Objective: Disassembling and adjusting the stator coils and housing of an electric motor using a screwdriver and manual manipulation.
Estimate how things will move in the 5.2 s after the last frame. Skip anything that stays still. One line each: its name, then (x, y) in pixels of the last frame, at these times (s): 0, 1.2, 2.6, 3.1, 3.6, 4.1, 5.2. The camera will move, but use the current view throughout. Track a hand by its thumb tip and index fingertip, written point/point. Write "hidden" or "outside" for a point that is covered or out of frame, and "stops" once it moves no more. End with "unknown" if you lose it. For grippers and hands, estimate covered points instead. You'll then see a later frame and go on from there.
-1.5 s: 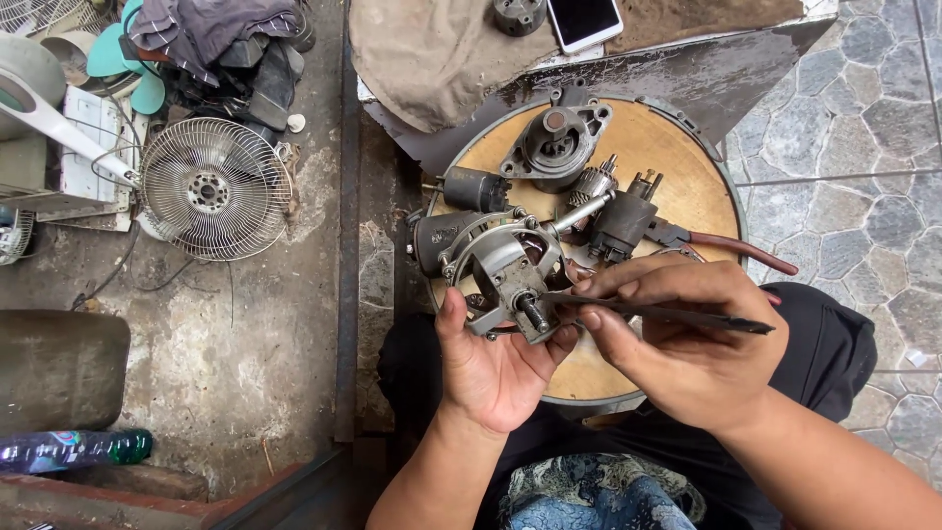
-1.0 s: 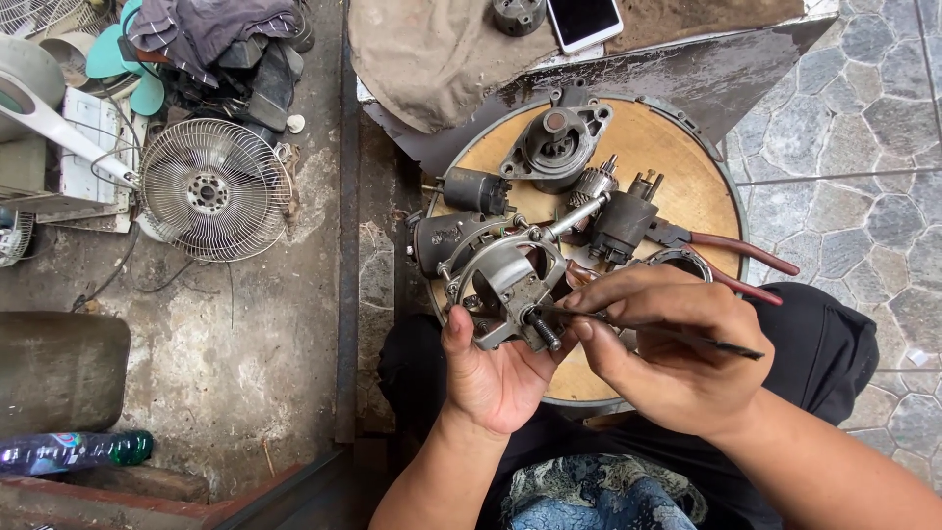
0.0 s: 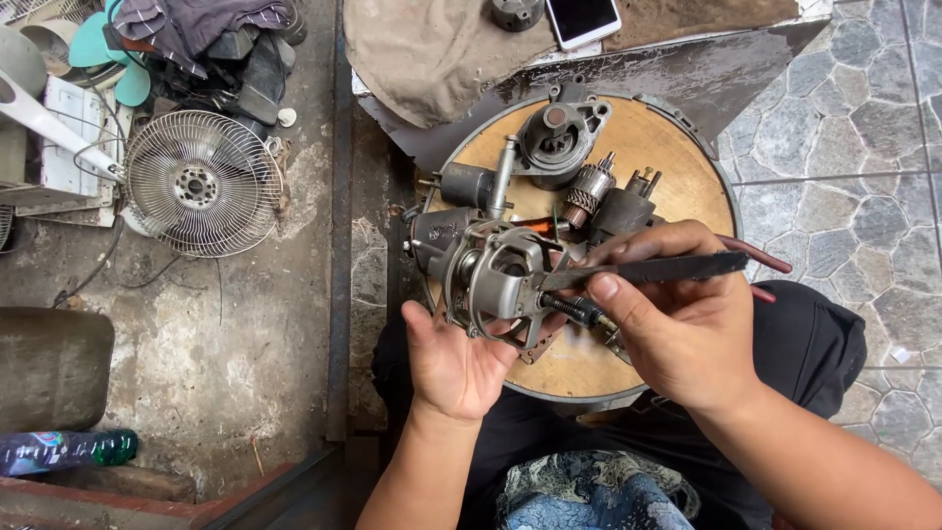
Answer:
flat blade with black wrapped handle: (645, 271) (639, 321) (611, 340) (609, 356) (623, 342) (630, 326) (619, 329)
left hand: (409, 307)/(489, 242) (441, 313)/(505, 257) (445, 314)/(496, 244) (449, 320)/(490, 254) (453, 326)/(494, 265) (456, 328)/(488, 262) (459, 328)/(503, 245)
right hand: (601, 290)/(625, 260) (574, 319)/(600, 308) (551, 339)/(564, 324) (554, 350)/(563, 338) (558, 339)/(574, 328) (559, 331)/(585, 314) (548, 343)/(563, 328)

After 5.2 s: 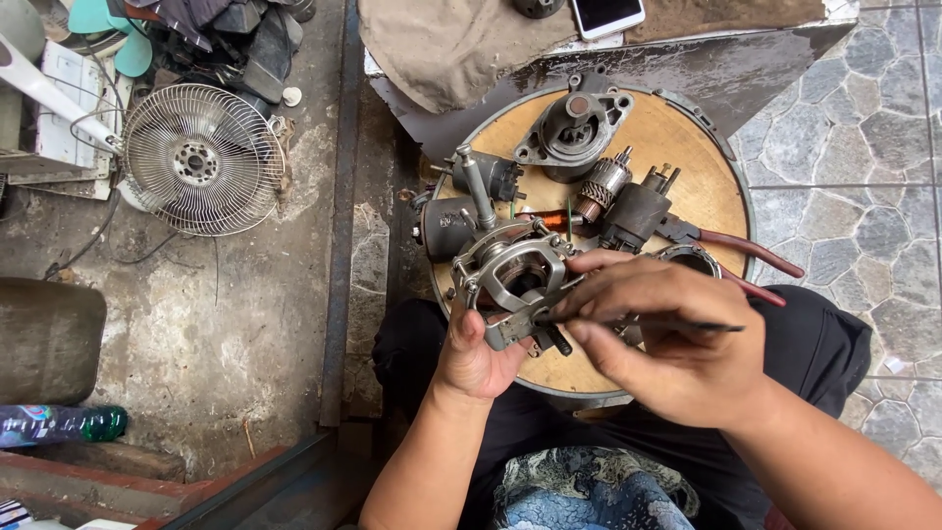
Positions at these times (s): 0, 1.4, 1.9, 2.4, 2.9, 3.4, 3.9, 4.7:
silver open-frame motor housing with shaft: (514, 280) (506, 277) (511, 278) (522, 271) (528, 273) (526, 274) (529, 275) (522, 260)
flat blade with black wrapped handle: (648, 322) (648, 334) (654, 328) (665, 326) (670, 323) (665, 325) (673, 334) (677, 279)
left hand: (474, 316)/(519, 234) (457, 301)/(518, 247) (462, 303)/(525, 245) (478, 294)/(536, 248) (488, 297)/(541, 230) (505, 309)/(526, 228) (505, 313)/(520, 230) (508, 282)/(492, 215)
right hand: (571, 334)/(588, 319) (575, 330)/(592, 316) (579, 322)/(601, 308) (595, 315)/(617, 304) (608, 315)/(634, 308) (590, 318)/(615, 311) (598, 327)/(621, 325) (617, 277)/(640, 265)

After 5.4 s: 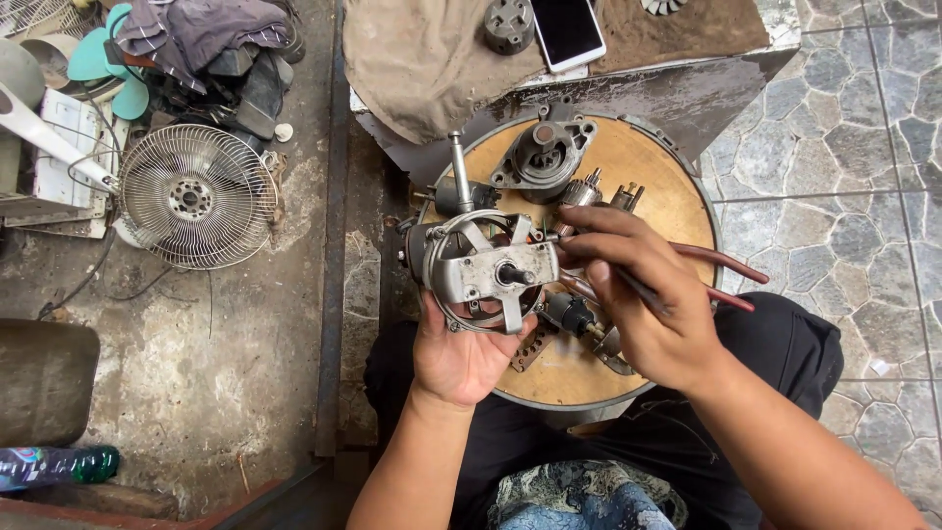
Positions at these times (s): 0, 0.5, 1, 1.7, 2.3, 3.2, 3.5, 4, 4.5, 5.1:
silver open-frame motor housing with shaft: (484, 271) (507, 279) (544, 282) (502, 308) (490, 304) (513, 318) (514, 318) (516, 317) (511, 327) (494, 312)
flat blade with black wrapped handle: (634, 283) (605, 301) (640, 315) (613, 319) (689, 326) (642, 295) (638, 297) (634, 271) (638, 254) (590, 346)
left hand: (428, 295)/(485, 245) (450, 309)/(506, 256) (494, 353)/(439, 258) (541, 370)/(457, 258) (523, 378)/(470, 254) (567, 375)/(505, 289) (567, 382)/(509, 289) (565, 377)/(508, 287) (552, 392)/(495, 290) (531, 371)/(478, 264)
right hand: (598, 266)/(566, 250) (521, 360)/(551, 230) (558, 358)/(596, 243) (573, 408)/(558, 254) (618, 298)/(617, 286) (596, 313)/(616, 293) (588, 318)/(606, 297) (590, 299)/(610, 264) (600, 275)/(618, 252) (612, 354)/(570, 341)

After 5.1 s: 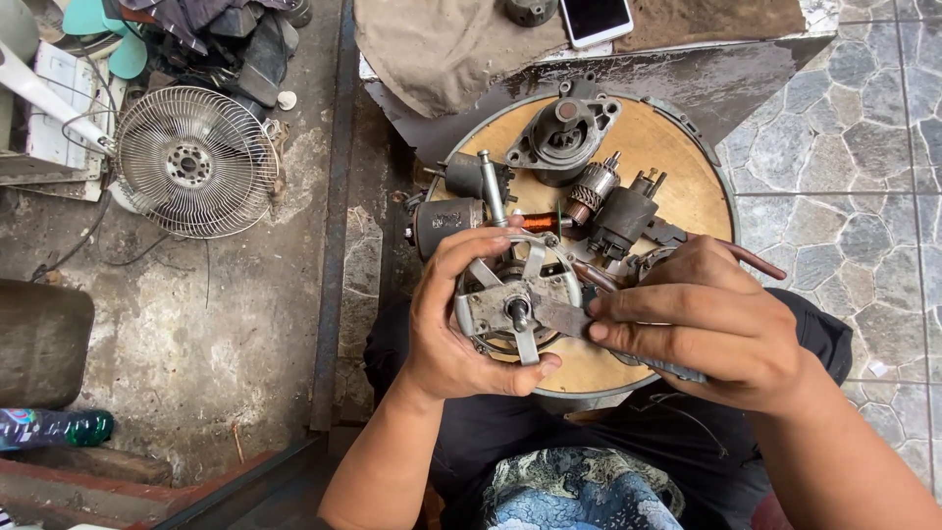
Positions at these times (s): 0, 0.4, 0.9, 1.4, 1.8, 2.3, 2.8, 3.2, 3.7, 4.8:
silver open-frame motor housing with shaft: (515, 299) (512, 293) (531, 303) (533, 299) (526, 304) (518, 306) (520, 306) (524, 309) (522, 305) (532, 310)
flat blade with black wrapped handle: (618, 340) (704, 315) (658, 312) (650, 308) (689, 284) (644, 308) (644, 294) (636, 294) (644, 297) (642, 308)
left hand: (551, 362)/(501, 247) (554, 353)/(491, 250) (578, 359)/(523, 270) (580, 357)/(527, 267) (568, 359)/(494, 271) (566, 356)/(494, 293) (571, 357)/(497, 297) (572, 364)/(504, 294) (566, 363)/(503, 277) (569, 371)/(527, 274)
right hand: (643, 351)/(596, 334) (648, 323)/(664, 301) (617, 317)/(624, 305) (608, 314)/(614, 302) (650, 292)/(664, 269) (607, 315)/(612, 301) (615, 300)/(623, 288) (603, 300)/(610, 288) (611, 310)/(619, 294) (597, 322)/(601, 316)

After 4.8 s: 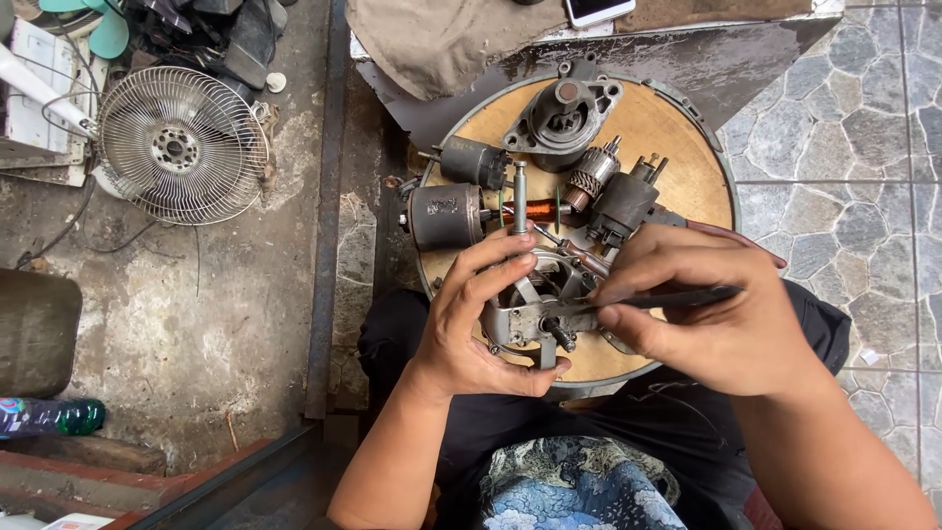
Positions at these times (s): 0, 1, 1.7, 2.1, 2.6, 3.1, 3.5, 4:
silver open-frame motor housing with shaft: (533, 302) (516, 289) (520, 280) (524, 285) (522, 287) (506, 276) (513, 275) (529, 295)
flat blade with black wrapped handle: (648, 300) (649, 301) (644, 292) (642, 291) (650, 291) (668, 282) (660, 291) (657, 225)
left hand: (570, 364)/(528, 264) (565, 338)/(503, 285) (561, 330)/(523, 285) (559, 337)/(527, 298) (552, 332)/(523, 301) (542, 321)/(505, 298) (564, 315)/(489, 216) (511, 287)/(530, 235)
right hand: (600, 314)/(604, 308) (613, 310)/(616, 294) (606, 301)/(614, 294) (614, 309)/(636, 285) (617, 308)/(640, 287) (628, 288)/(654, 274) (612, 313)/(624, 291) (607, 234)/(621, 217)

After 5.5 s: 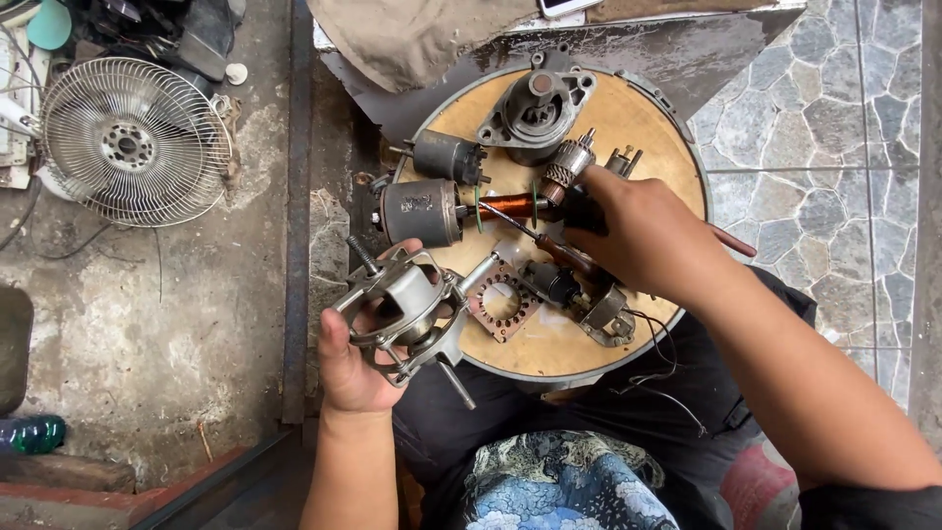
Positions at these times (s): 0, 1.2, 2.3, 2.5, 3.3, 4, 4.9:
silver open-frame motor housing with shaft: (405, 311) (402, 311) (407, 279) (479, 295) (387, 322) (406, 292) (444, 293)
screwdriver with brown handle: (548, 243) (548, 243) (548, 243) (548, 243) (548, 243) (524, 226) (558, 141)
left hand: (329, 315)/(414, 248) (335, 328)/(397, 248) (440, 334)/(384, 214) (521, 355)/(443, 226) (406, 373)/(350, 272) (433, 349)/(377, 242) (493, 331)/(400, 246)
right hand: (568, 240)/(597, 213) (579, 247)/(595, 228) (576, 278)/(570, 241) (554, 366)/(543, 228) (540, 247)/(552, 230) (541, 258)/(554, 242) (627, 196)/(608, 198)

